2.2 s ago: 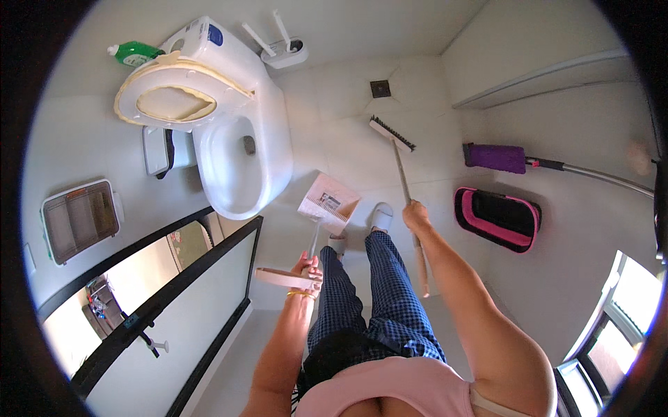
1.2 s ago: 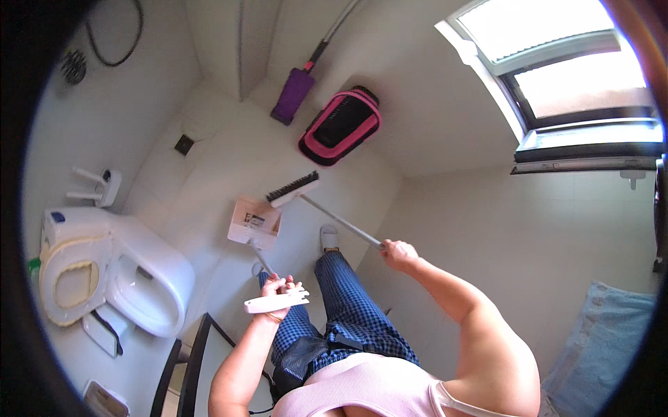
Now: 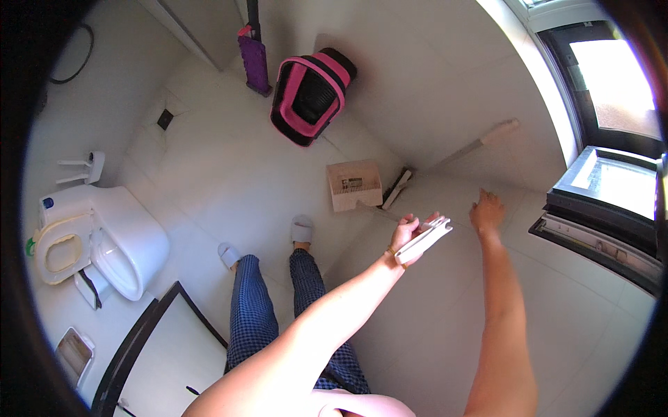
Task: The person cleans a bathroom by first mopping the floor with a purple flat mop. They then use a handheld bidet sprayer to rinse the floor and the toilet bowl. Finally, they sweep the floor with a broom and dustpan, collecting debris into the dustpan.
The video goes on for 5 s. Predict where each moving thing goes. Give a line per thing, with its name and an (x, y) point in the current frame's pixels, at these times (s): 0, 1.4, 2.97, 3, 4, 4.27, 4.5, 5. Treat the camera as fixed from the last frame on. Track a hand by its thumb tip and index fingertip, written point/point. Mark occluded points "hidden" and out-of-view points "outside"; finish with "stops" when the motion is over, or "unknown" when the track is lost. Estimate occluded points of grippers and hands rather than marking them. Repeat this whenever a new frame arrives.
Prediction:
pink broom with grey pole: (447, 161) (363, 115) (447, 195) (449, 197) (446, 227) (444, 226) (443, 225) (444, 234)
pink long-handled dustpan: (355, 187) (353, 169) (372, 174) stops
left hand: (419, 218)/(416, 213) (452, 263)/(449, 255) (468, 233)/(472, 234) (467, 233)/(472, 235) (452, 226)/(461, 243) (464, 227)/(465, 239) (467, 231)/(466, 239) (462, 240)/(465, 241)
right hand: (473, 207)/(484, 189) (363, 92)/(371, 86) (485, 215)/(493, 212) (488, 219)/(496, 215) (488, 246)/(492, 247) (479, 246)/(491, 246) (461, 245)/(490, 242) (468, 245)/(489, 245)

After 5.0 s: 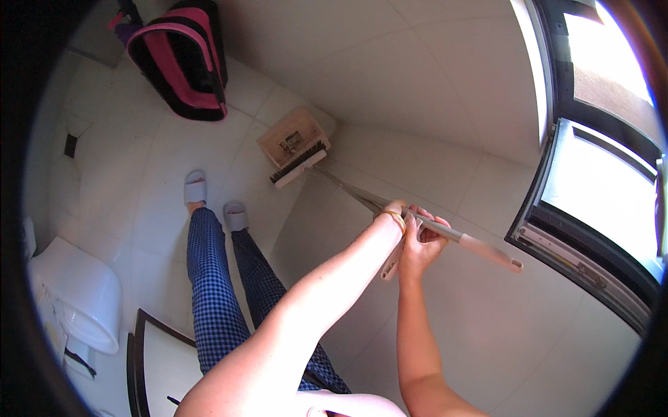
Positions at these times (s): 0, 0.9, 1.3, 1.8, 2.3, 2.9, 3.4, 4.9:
pink broom with grey pole: (384, 203) (401, 159) (393, 156) (346, 186) hidden hidden hidden hidden
pink long-handled dustpan: (293, 142) (292, 127) (286, 148) (274, 186) hidden hidden hidden hidden
left hand: (403, 205)/(407, 206) (396, 184)/(389, 189) (194, 242)/(193, 239) (219, 358)/(217, 357) (255, 390)/(257, 386) (320, 388)/(320, 386) (319, 392)/(318, 390) (134, 350)/(134, 354)
right hand: (414, 220)/(436, 219) (458, 192)/(468, 184) (452, 188)/(469, 183) (358, 145)/(366, 131) (258, 156)/(263, 150) (123, 312)/(123, 302) (155, 199)/(157, 191) unknown

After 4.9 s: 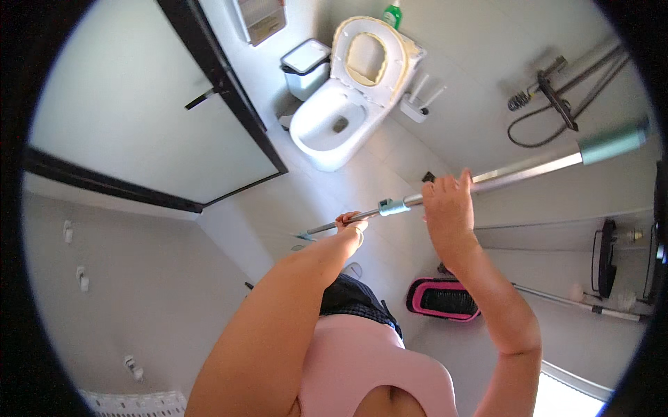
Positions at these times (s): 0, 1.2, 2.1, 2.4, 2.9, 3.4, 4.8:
floor squeegee with teal grip: (402, 205) (456, 231) (479, 215) (474, 217) (454, 211) (461, 185) (455, 198)
black-framed frosted door: (141, 120) (188, 130) (206, 105) stops
toilet seat with yellow cover: (366, 57) (366, 57) (366, 57) (369, 54) (356, 69) stops
white toilet lid: (374, 44) (374, 44) (374, 44) (379, 45) (364, 60) stops
left hand: (336, 221)/(336, 222) (241, 164)/(234, 160) (291, 215)/(284, 198) (408, 89)/(405, 76) (415, 63)/(401, 53) (404, 53)/(398, 54) (414, 62)/(401, 54)
right hand: (431, 209)/(433, 191) (462, 261)/(469, 259) (482, 237)/(486, 234) (476, 244)/(478, 243) (460, 240)/(464, 243) (464, 215)/(468, 218) (459, 223)/(465, 228)

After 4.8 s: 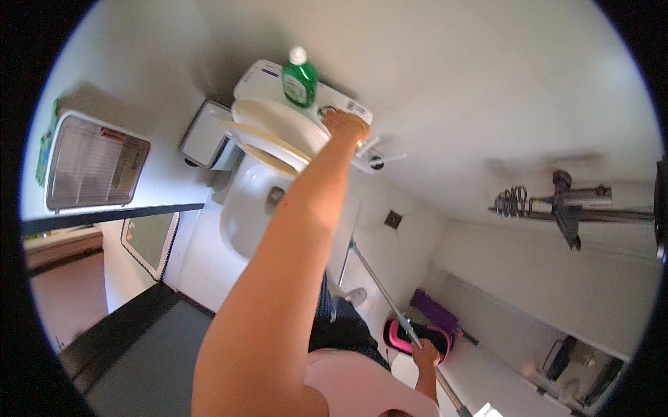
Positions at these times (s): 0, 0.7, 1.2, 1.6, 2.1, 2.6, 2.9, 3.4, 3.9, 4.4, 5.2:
floor squeegee with teal grip: (408, 328) (405, 328) (403, 321) (401, 326) (419, 309) (430, 259) (417, 291) (406, 330) (411, 334) (393, 348) (351, 370)
toilet seat with yellow cover: (267, 148) (285, 157) (260, 203) (262, 224) stops
white toilet lid: (280, 125) (301, 138) (287, 141) stops
grey bidet sprayer with coiled hose: (588, 195) (588, 195) (588, 195) (588, 195) (588, 195) (588, 195) (592, 191) (584, 180) (478, 313) (355, 370) (333, 392)
left hand: (356, 127)/(335, 110) (345, 117)/(335, 102) (257, 234)/(244, 212) (256, 275)/(230, 261) (347, 279)/(350, 250) (439, 269)/(441, 259) (437, 278)/(435, 271) (403, 317)/(404, 311) (417, 318)/(397, 302) (394, 341)/(382, 334) (358, 367)/(355, 362)
right hand: (413, 343)/(420, 341) (407, 343)/(414, 342) (408, 338)/(416, 335) (407, 345)/(416, 341) (416, 321)/(420, 317) (429, 302)/(431, 291) (574, 192)/(582, 194) (572, 179)/(575, 175) (471, 325)/(477, 296) (530, 228)/(557, 211) (344, 383)/(342, 370)

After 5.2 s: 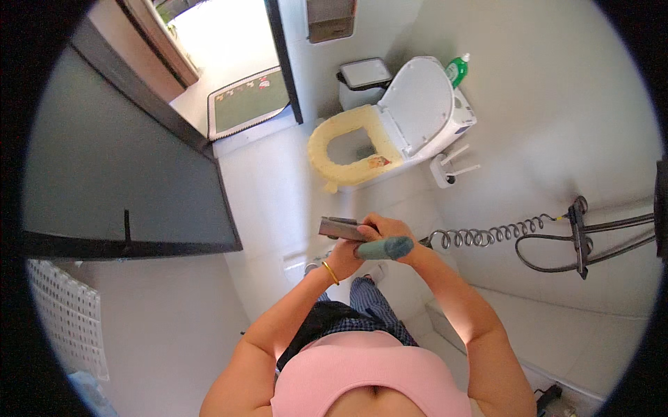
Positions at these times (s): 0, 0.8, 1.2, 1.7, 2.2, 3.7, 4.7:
floor squeegee with teal grip: (360, 251) (238, 255) (240, 276) (248, 295) (237, 319) (230, 324) (231, 323)
grey bidet sprayer with coiled hose: (348, 229) (350, 240) (360, 247) (348, 265) (323, 255) (285, 283) (282, 256)
left hand: (369, 252)/(373, 243) (228, 246)/(233, 245) (225, 272)/(230, 272) (235, 299)/(240, 298) (217, 322)/(222, 323) (210, 324)/(214, 327) (212, 321)/(217, 326)
right hand: (363, 231)/(367, 225) (355, 248)/(360, 230) (362, 257)/(373, 245) (346, 262)/(358, 266) (326, 257)/(335, 253) (291, 285)/(296, 276) (289, 260)/(296, 252)

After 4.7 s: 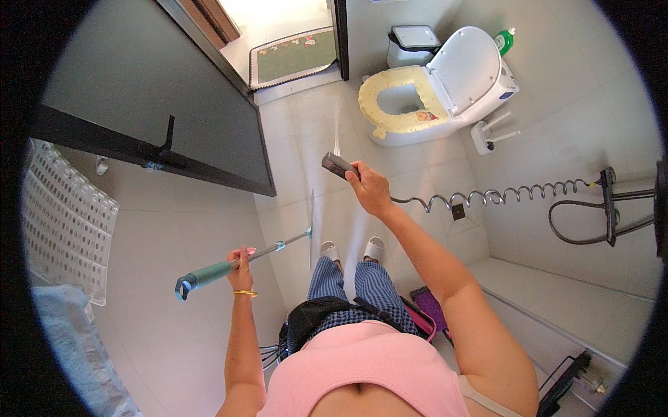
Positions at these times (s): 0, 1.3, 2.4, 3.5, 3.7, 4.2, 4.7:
floor squeegee with teal grip: (265, 251) (266, 251) (266, 249) (255, 262) (244, 271) (232, 285) (241, 274)
grey bidet sprayer with coiled hose: (342, 168) (352, 221) (357, 205) (367, 224) (351, 234) (322, 256) (349, 254)
left hand: (244, 248)/(248, 254) (244, 249)/(245, 253) (244, 246)/(247, 251) (222, 263)/(226, 266) (206, 278)/(211, 281) (198, 294)/(204, 296) (206, 283)/(212, 286)
right hand: (348, 173)/(354, 169) (359, 227)/(363, 222) (362, 212)/(368, 208) (370, 230)/(377, 226) (357, 238)/(362, 235) (330, 258)/(335, 257) (358, 255)/(362, 252)

